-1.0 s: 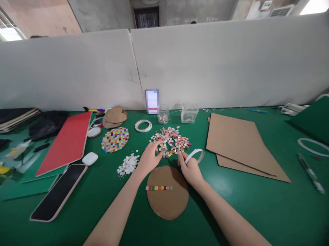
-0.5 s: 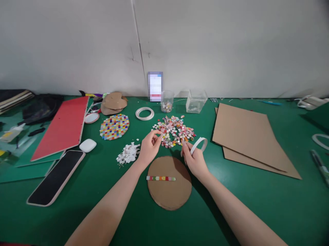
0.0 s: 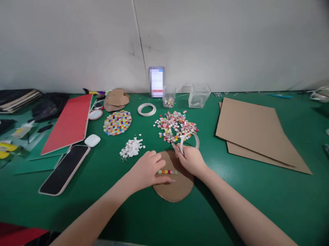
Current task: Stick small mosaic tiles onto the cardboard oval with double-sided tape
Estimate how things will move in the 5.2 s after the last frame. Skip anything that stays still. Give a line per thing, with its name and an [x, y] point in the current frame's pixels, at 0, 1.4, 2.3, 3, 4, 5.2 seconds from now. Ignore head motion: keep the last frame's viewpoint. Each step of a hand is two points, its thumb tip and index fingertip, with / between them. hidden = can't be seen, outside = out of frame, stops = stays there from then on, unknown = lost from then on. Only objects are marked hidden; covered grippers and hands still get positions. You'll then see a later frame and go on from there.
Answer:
white double-sided tape roll: [190, 143] [199, 140] [195, 140] [197, 139] [195, 136] [188, 136]
small pale mosaic tile: hidden hidden hidden [177, 138] [160, 138] hidden
left hand: [171, 179]/[158, 171] [169, 132]/[171, 131] [168, 134]/[169, 132] [175, 137]/[173, 147] [161, 132]/[162, 144] [160, 136]/[157, 144]
right hand: [175, 146]/[179, 156] [184, 139]/[182, 148] [181, 141]/[181, 150] [183, 140]/[182, 149] [184, 137]/[182, 139] [189, 142]/[183, 130]

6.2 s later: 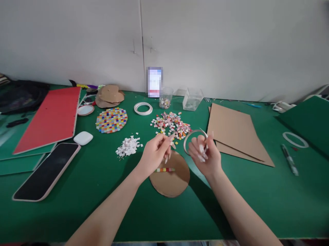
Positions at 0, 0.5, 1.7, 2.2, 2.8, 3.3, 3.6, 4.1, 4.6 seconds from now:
white double-sided tape roll: [195, 143] [189, 152] [199, 158] [197, 158] [196, 157] [203, 161] [206, 154] [198, 157] [200, 157]
left hand: [172, 138]/[169, 147] [177, 148]/[173, 158] [179, 150]/[174, 160] [178, 146]/[175, 156] [176, 149]/[174, 158] [180, 152]/[178, 163] [168, 141]/[167, 152] [177, 149]/[176, 160] [180, 149]/[177, 159]
right hand: [204, 135]/[200, 151] [181, 146]/[179, 159] [178, 153]/[181, 164] [177, 151]/[179, 162] [179, 151]/[178, 162] [182, 155]/[181, 167] [191, 147]/[187, 161] [179, 151]/[181, 163] [181, 150]/[182, 162]

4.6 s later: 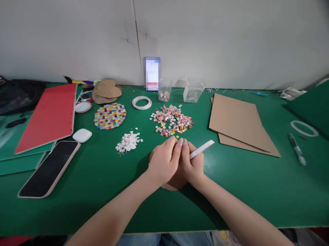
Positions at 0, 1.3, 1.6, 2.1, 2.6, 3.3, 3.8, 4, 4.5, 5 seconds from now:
left hand: [180, 143]/[177, 153] [177, 145]/[176, 153] [177, 143]/[175, 153] [177, 144]/[175, 152] [175, 139]/[173, 151] [142, 118]/[138, 133] [125, 120]/[123, 131] [128, 125]/[118, 138] [127, 130]/[117, 141] [128, 139]/[123, 136]

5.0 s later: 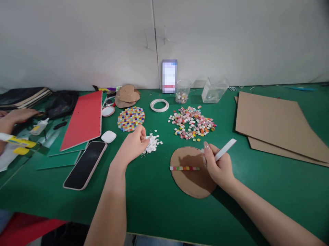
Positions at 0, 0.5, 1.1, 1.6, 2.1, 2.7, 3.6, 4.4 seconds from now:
white double-sided tape roll: [225, 150] [225, 150] [225, 150] [224, 150] [225, 150] [224, 151] [224, 151] [203, 158]
left hand: [150, 140]/[145, 137] [150, 137]/[150, 129] [151, 132]/[148, 131] [148, 132]/[150, 131] [146, 138]/[150, 129] [150, 128]/[150, 129] [156, 129]/[156, 129] [178, 141]/[182, 133]
right hand: [203, 146]/[209, 161] [203, 146]/[209, 162] [203, 146]/[209, 162] [204, 147]/[209, 162] [203, 147]/[210, 163] [202, 148]/[209, 162] [202, 148]/[208, 163] [197, 163]/[196, 178]

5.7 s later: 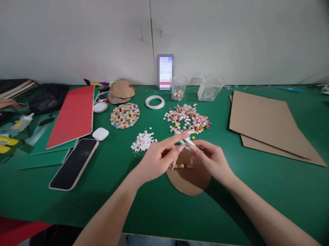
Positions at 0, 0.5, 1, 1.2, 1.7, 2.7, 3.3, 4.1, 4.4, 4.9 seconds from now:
white double-sided tape roll: [187, 143] [179, 147] [179, 149] [179, 149] [181, 149] [185, 159] [216, 148] [221, 159] [223, 161] [223, 161]
left hand: [178, 146]/[187, 134] [166, 127]/[169, 137] [171, 133]/[175, 143] [172, 136]/[174, 143] [172, 136]/[173, 142] [177, 148]/[179, 129] [194, 157]/[185, 128] [188, 156]/[184, 162] [191, 162]/[190, 169] [189, 162]/[187, 169]
right hand: [191, 147]/[184, 148] [188, 155]/[182, 158] [186, 155]/[181, 158] [186, 155]/[181, 159] [184, 156]/[181, 164] [191, 164]/[186, 170] [204, 137]/[211, 161] [193, 145]/[199, 167] [192, 147]/[196, 166] [191, 148]/[197, 165]

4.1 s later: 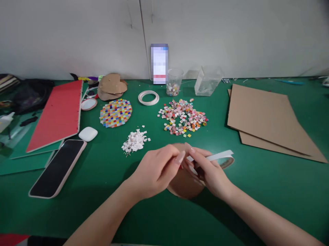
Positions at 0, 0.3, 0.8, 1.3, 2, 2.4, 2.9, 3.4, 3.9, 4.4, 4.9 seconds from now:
white double-sided tape roll: [218, 162] [221, 165] [221, 164] [218, 164] [214, 162] [212, 168] stops
left hand: [181, 159]/[176, 166] [185, 165]/[183, 173] [182, 164]/[181, 172] [185, 168]/[179, 174] [181, 171]/[180, 177] [182, 173]/[179, 178] [185, 173]/[184, 178] [185, 171]/[183, 179] [189, 175]/[183, 180] stops
right hand: [187, 147]/[194, 170] [186, 149]/[191, 169] [185, 150]/[192, 168] [185, 152]/[191, 171] [183, 151]/[198, 174] [185, 155]/[200, 176] [187, 155]/[202, 176] [187, 155]/[200, 176] [185, 155]/[198, 176] stops

